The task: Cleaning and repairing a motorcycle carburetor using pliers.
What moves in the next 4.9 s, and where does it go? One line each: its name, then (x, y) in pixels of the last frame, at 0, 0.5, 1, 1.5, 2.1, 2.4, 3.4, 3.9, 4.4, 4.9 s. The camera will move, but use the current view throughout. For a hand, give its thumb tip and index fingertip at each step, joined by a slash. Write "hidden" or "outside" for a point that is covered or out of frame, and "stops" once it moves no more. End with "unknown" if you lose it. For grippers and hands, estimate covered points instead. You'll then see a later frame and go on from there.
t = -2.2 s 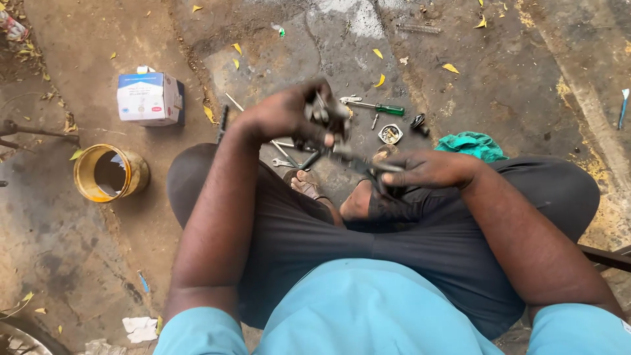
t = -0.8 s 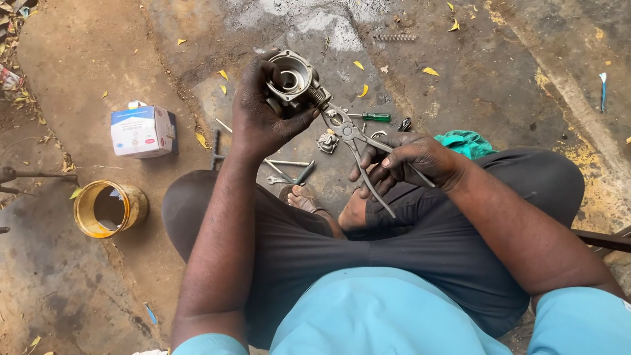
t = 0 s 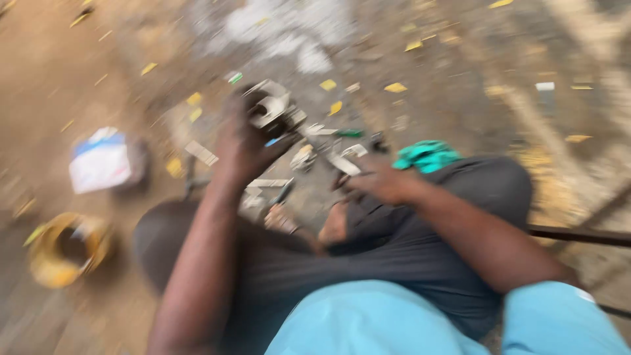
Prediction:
metal carburetor body: (273, 108) (275, 126) (275, 126) (275, 123) (254, 135) (269, 130) (252, 134) (259, 140) (301, 161) (302, 153)
steel pliers: (333, 158) (323, 177) (315, 166) (316, 166) (301, 184) (316, 181) (312, 218) (310, 229) stops
left hand: (292, 140)/(263, 95) (294, 149)/(272, 123) (295, 147)/(270, 129) (298, 144)/(272, 129) (291, 153)/(283, 131) (289, 154)/(268, 137) (259, 133)/(231, 115) (262, 136)/(249, 118) (301, 165)/(293, 134) (299, 152)/(299, 140)
right hand: (348, 187)/(335, 185) (338, 210)/(324, 202) (341, 204)/(337, 180) (335, 209)/(327, 186) (328, 206)/(313, 202) (335, 210)/(317, 206) (302, 236)/(305, 237) (306, 163)/(302, 148) (318, 171)/(320, 157) (322, 164)/(320, 152)

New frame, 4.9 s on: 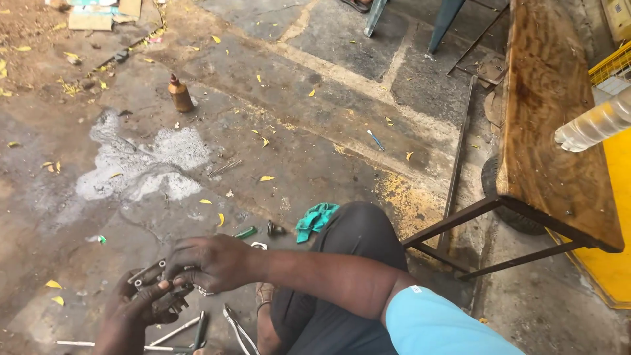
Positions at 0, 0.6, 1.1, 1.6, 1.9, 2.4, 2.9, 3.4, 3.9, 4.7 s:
metal carburetor body: (160, 286) (148, 288) (146, 292) (145, 273) (153, 273) (145, 279) (144, 277) (146, 281) (145, 280) (141, 283)
left hand: (161, 284)/(158, 271) (154, 284)/(150, 275) (149, 281)/(139, 278) (162, 271)/(127, 276) (185, 279)/(132, 268) (179, 281)/(128, 274) (177, 281)/(121, 279) (180, 283)/(122, 280) (177, 284)/(121, 283) (173, 283)/(115, 287)
right hand: (181, 285)/(170, 277) (169, 295)/(170, 275) (177, 277)/(163, 266) (172, 269)/(176, 248) (184, 269)/(185, 246) (174, 270)/(179, 256) (178, 268)/(183, 258) (181, 268)/(187, 267) (179, 272)/(184, 260) (174, 271)/(164, 254)

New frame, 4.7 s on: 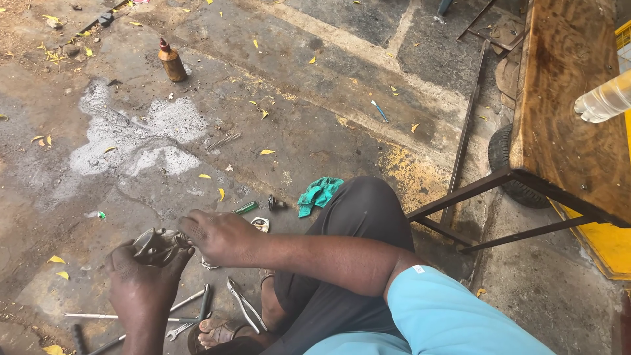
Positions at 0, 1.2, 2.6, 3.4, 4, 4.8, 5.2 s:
metal carburetor body: (160, 247) (157, 246) (164, 246) (168, 248) (172, 253) (158, 256) (158, 257)
small metal nut: hidden hidden hidden hidden (198, 239) (227, 199) hidden
left hand: (189, 250)/(137, 246) (186, 247)/(136, 248) (193, 248)/(146, 247) (197, 251)/(148, 247) (199, 254)/(151, 256) (187, 252)/(143, 263) (151, 259)/(142, 246)
right hand: (191, 240)/(183, 222) (183, 242)/(188, 225) (191, 243)/(193, 229) (198, 245)/(202, 231) (202, 247)/(205, 237) (215, 199)/(212, 197) (270, 210)/(273, 206)

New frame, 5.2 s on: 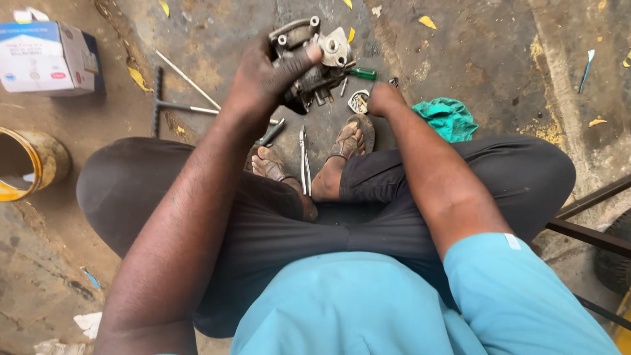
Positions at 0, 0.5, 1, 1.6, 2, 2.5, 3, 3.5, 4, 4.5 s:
metal carburetor body: (314, 64) (312, 61) (294, 71) (294, 80) (294, 78) (297, 82) (299, 81) (303, 85) (307, 78) (305, 62)
left hand: (320, 64)/(299, 34) (302, 42)/(310, 23) (283, 41)/(308, 44) (290, 52)/(306, 54) (280, 53)/(301, 50) (293, 61)/(301, 56) (282, 45)/(284, 55) (301, 50)/(283, 70) (302, 53)/(296, 44) (332, 72)/(290, 35)
right hand: (369, 102)/(374, 100) (356, 50)/(362, 41) (302, 76)/(295, 28) (298, 82)/(295, 40) (290, 85)/(293, 38) (292, 89)/(293, 53) (291, 94)/(303, 60) (302, 76)/(321, 72) (318, 67)/(332, 63) (322, 40)/(338, 42)

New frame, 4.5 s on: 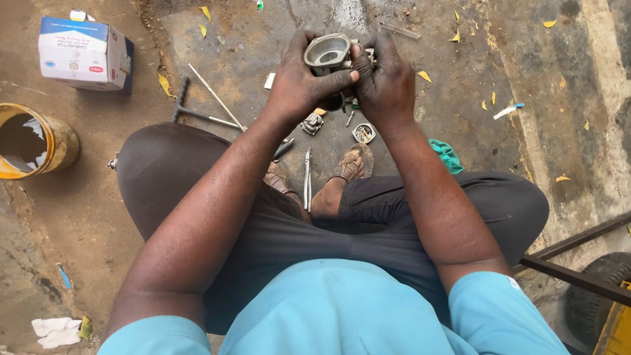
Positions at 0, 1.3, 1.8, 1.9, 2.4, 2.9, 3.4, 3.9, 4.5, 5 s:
metal carburetor body: (333, 65) (334, 49) (338, 65) (340, 65) (339, 83) (327, 49) (327, 54) (320, 51) (327, 67) (330, 63)
left hand: (359, 77)/(322, 39) (353, 77)/(315, 15) (315, 22)/(339, 43) (316, 23)/(344, 51) (325, 50)/(343, 62) (313, 32)/(318, 19) (316, 44)/(318, 21) (326, 57)/(315, 24) (324, 49)/(321, 33) (332, 52)/(321, 35)
right hand: (354, 47)/(366, 52) (360, 57)/(366, 21) (370, 58)/(366, 12) (373, 56)/(368, 14) (377, 74)/(358, 38) (330, 66)/(350, 33) (345, 56)/(351, 32) (327, 54)/(350, 55) (358, 56)/(356, 55) (368, 56)/(360, 64)

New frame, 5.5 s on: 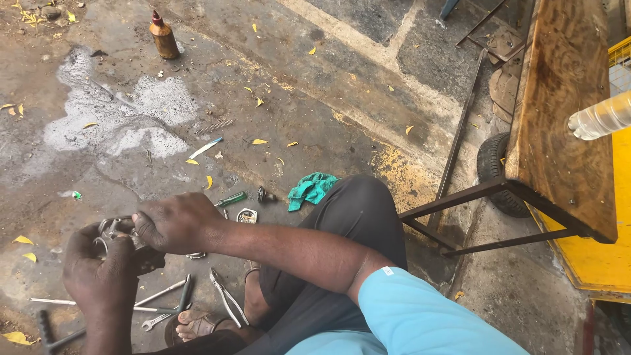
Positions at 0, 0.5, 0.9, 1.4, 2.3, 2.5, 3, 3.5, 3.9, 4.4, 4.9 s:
metal carburetor body: (126, 244) (130, 248) (127, 250) (127, 247) (76, 241) (58, 245) (84, 245) (98, 250) (123, 254) (117, 256) (129, 260)
steel pliers: (227, 297) (227, 297) (227, 297) (227, 297) (227, 297) (227, 297) (231, 274) (209, 240) (112, 189) (118, 219) (114, 221)
left hand: (120, 239)/(107, 234) (109, 239)/(104, 231) (106, 239)/(103, 232) (118, 263)/(114, 234) (34, 247)/(43, 228) outside/(8, 237) (20, 255)/(45, 242) (59, 253)/(77, 239) (85, 247)/(102, 250) (86, 247)/(111, 247) (80, 252)/(106, 249)
right hand: (136, 220)/(145, 222) (117, 244)/(140, 225) (116, 247)/(136, 225) (111, 253)/(127, 218) (192, 199)/(184, 184) (184, 213)/(176, 205) (242, 282)/(240, 274) (211, 234)/(215, 235) (193, 172)/(171, 163) (194, 218)/(180, 210) (194, 223)/(178, 215)

